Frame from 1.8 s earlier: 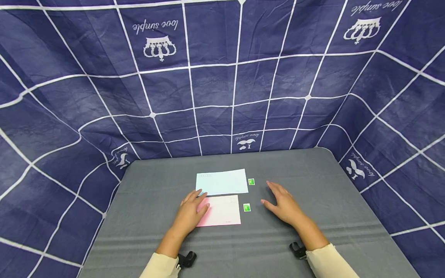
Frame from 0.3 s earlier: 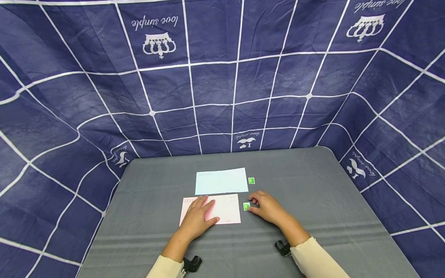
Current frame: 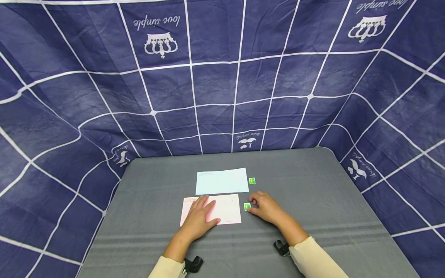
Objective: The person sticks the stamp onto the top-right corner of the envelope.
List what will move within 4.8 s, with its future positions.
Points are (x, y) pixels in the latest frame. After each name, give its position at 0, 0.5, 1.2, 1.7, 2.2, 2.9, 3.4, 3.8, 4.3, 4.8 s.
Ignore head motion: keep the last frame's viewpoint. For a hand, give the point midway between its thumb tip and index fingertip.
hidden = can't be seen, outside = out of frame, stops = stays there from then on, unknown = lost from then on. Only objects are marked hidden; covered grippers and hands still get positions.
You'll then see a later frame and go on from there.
green postage stamp: (248, 206) (247, 206) (247, 203) (243, 199) (241, 199) (236, 199) (231, 197) (230, 196) stops
right hand: (247, 209) (248, 210) (247, 207) (241, 201) (238, 198) (233, 197) (230, 197) stops

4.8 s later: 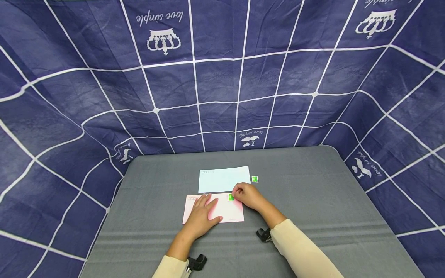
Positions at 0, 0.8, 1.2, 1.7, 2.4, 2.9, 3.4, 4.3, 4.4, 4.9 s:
right hand: (231, 198) (230, 198) (230, 198) (230, 198) (230, 196) (232, 194) (235, 191) (248, 186) (249, 186) (255, 183)

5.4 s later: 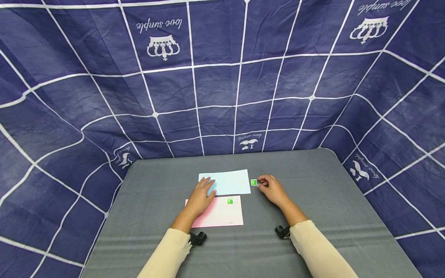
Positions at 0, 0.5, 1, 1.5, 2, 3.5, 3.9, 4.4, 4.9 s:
green postage stamp: (254, 182) (254, 182) (254, 182) (254, 182) (254, 180) (243, 174) stops
right hand: (257, 184) (256, 184) (255, 184) (257, 184) (257, 182) (244, 176) stops

